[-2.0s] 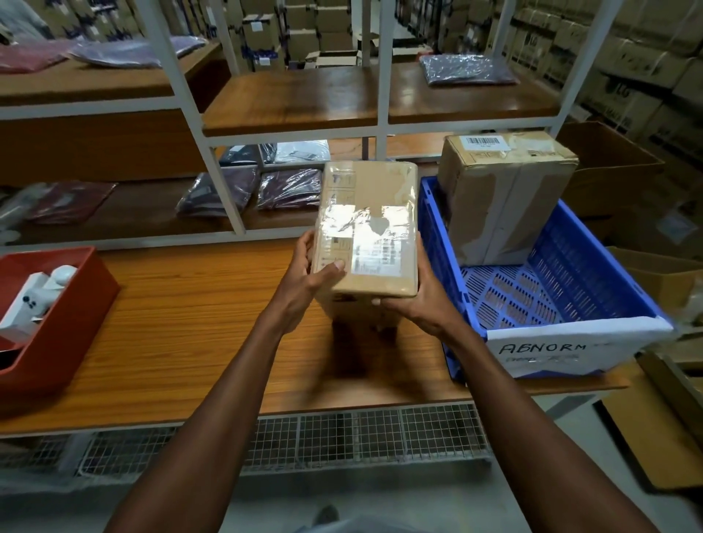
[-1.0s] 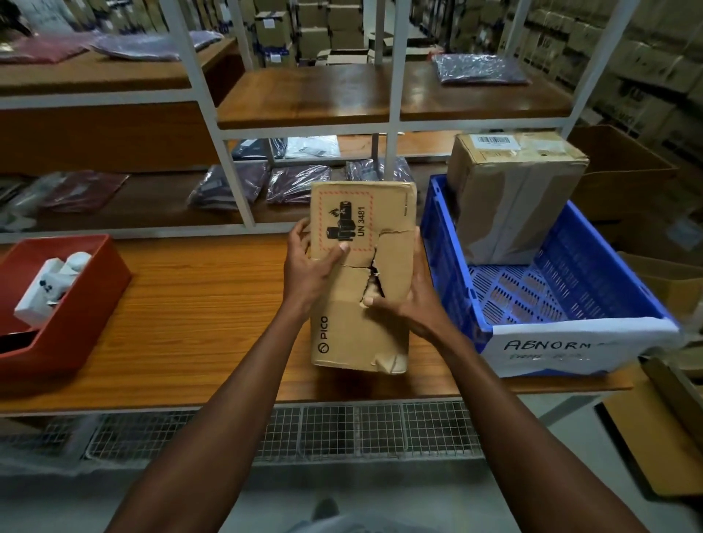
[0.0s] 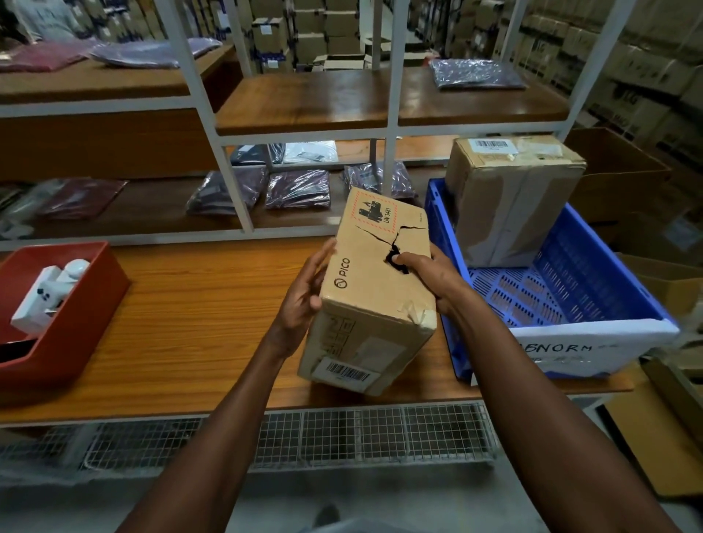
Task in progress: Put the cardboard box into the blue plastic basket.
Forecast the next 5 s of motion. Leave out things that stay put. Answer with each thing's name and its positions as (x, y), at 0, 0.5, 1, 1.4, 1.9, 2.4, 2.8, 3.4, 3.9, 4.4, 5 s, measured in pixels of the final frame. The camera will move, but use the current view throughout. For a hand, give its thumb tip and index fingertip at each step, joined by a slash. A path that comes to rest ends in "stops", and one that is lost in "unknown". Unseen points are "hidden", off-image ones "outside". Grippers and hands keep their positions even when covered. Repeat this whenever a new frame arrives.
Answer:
torn PICO cardboard box with barcode label: (371, 292) (366, 298) (372, 277) (387, 259) (379, 234) (373, 246) (368, 257) (357, 267) (348, 275) (341, 277) (346, 281)
left hand: (336, 291)/(332, 240) (349, 267)/(338, 247) (349, 210)/(330, 208) (374, 281)/(343, 239) (361, 246)/(351, 230) (343, 235)/(345, 229) (353, 244)/(332, 234) (332, 241)/(269, 218) (320, 243)/(272, 217) (314, 251)/(266, 230) (312, 274)/(286, 260)
right hand: (394, 262)/(403, 249) (410, 234)/(396, 246) (381, 244)/(417, 201) (405, 225)/(421, 209) (404, 244)/(414, 223) (400, 230)/(400, 223) (400, 218)/(409, 231) (398, 225)/(398, 228) (405, 231)/(405, 236) (370, 284)/(422, 252) (408, 274)/(419, 259)

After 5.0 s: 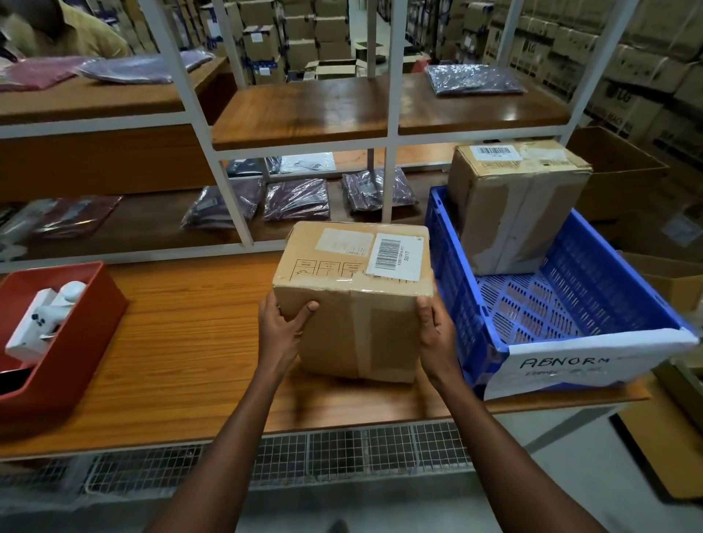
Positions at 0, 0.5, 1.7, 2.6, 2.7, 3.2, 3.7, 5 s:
torn PICO cardboard box with barcode label: (354, 300) (365, 301) (408, 192) (625, 196) (613, 210) (554, 245) (561, 246) (562, 251)
left hand: (319, 296)/(290, 280) (332, 323)/(300, 297) (347, 170)/(337, 159) (571, 186)/(542, 171) (563, 206)/(539, 188) (512, 264)/(492, 242) (519, 270)/(496, 238) (467, 212)/(456, 217)
right hand: (419, 293)/(427, 274) (400, 308)/(431, 279) (465, 160)/(495, 143) (702, 171)/(702, 151) (675, 194)/(675, 173) (599, 247)/(598, 222) (609, 256)/(614, 229) (700, 190)/(632, 208)

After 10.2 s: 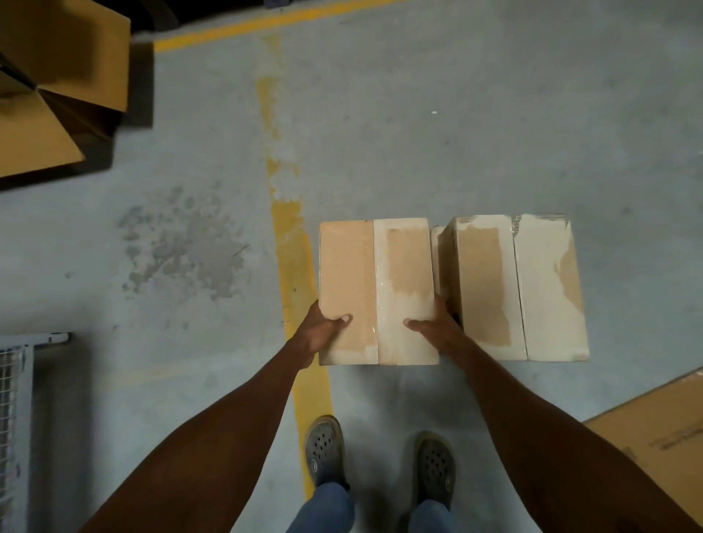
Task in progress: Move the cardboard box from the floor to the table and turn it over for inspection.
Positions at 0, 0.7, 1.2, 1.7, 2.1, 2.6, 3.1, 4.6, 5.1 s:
taped cardboard box with peeled patches: (378, 291) (351, 267) hidden hidden hidden hidden hidden hidden hidden
left hand: (352, 316)/(343, 302) (125, 495)/(104, 343) unknown
right hand: (403, 324)/(422, 298) (490, 404)/(548, 265) unknown

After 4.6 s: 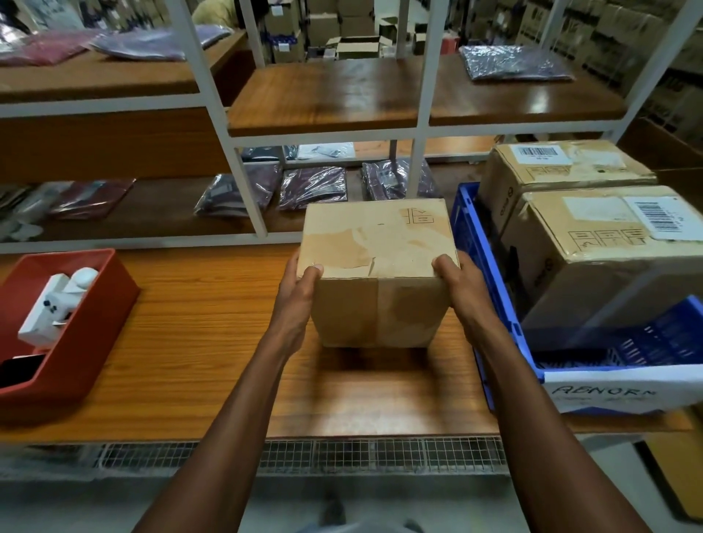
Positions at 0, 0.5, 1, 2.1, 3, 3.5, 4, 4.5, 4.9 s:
taped cardboard box with peeled patches: (378, 273) (378, 271) (378, 270) (382, 279) (379, 284) (379, 299) (380, 300) (389, 296) (383, 280)
left hand: (315, 263)/(308, 246) (343, 241)/(342, 194) (382, 242)/(365, 205) (349, 254)/(296, 209) (343, 305)/(317, 290) (356, 356)/(333, 300) (357, 365)/(319, 319) (356, 318)/(320, 283) (362, 306)/(310, 258)
right hand: (432, 258)/(433, 250) (403, 239)/(408, 213) (389, 250)/(384, 215) (401, 294)/(443, 257) (397, 319)/(443, 272) (401, 307)/(436, 280) (392, 372)/(439, 335) (413, 311)/(446, 288) (414, 287)/(456, 266)

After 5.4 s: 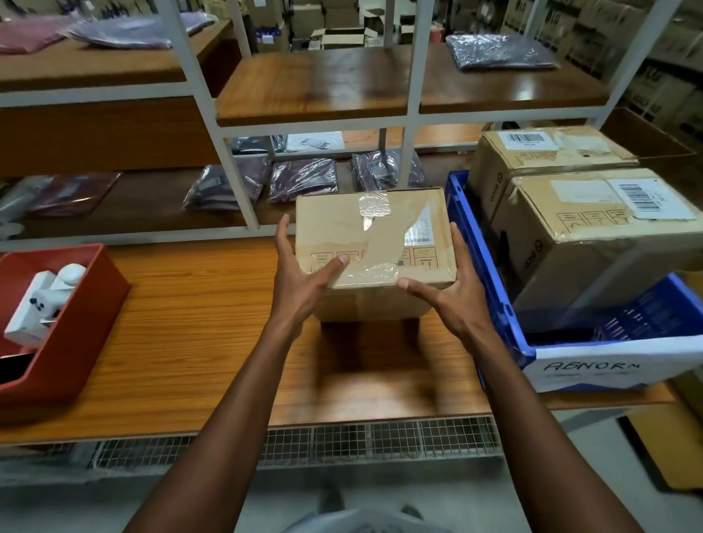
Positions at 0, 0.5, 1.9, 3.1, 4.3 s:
taped cardboard box with peeled patches: (375, 253) (371, 260) (374, 288) (374, 283) (389, 279)
left hand: (348, 257)/(293, 216) (344, 272)/(326, 234) (368, 299)/(295, 259) (353, 305)/(324, 275) (364, 277)/(307, 217)
right hand: (400, 282)/(449, 223) (398, 271)/(458, 213) (394, 279)/(445, 247) (386, 337)/(413, 284) (405, 262)/(459, 233)

